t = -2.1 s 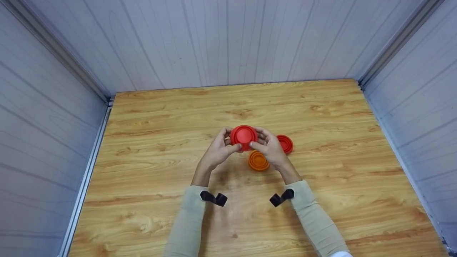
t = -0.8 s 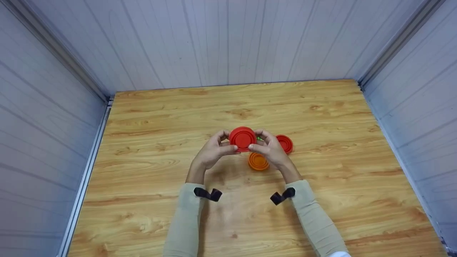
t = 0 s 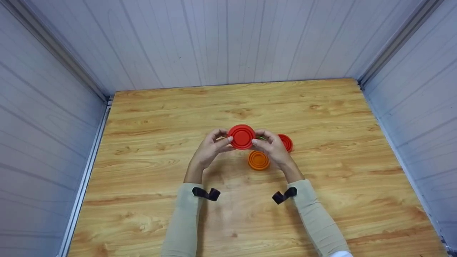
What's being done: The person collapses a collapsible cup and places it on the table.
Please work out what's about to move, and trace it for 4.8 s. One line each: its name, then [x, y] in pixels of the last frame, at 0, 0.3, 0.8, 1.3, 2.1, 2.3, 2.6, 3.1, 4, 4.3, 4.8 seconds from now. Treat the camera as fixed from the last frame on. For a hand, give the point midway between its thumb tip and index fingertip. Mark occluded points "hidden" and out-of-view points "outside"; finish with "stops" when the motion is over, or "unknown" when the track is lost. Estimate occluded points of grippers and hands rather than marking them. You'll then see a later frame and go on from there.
red collapsible cup: [241, 137] [241, 137] [241, 136] [241, 137] [239, 140] [238, 140] [236, 141] [232, 145] [228, 151] stops
left hand: [230, 135] [229, 135] [229, 134] [228, 131] [228, 132] [226, 133] [225, 135] [221, 140] [217, 147] stops
right hand: [249, 136] [249, 136] [250, 136] [249, 135] [248, 137] [246, 137] [244, 138] [240, 141] [234, 146] stops

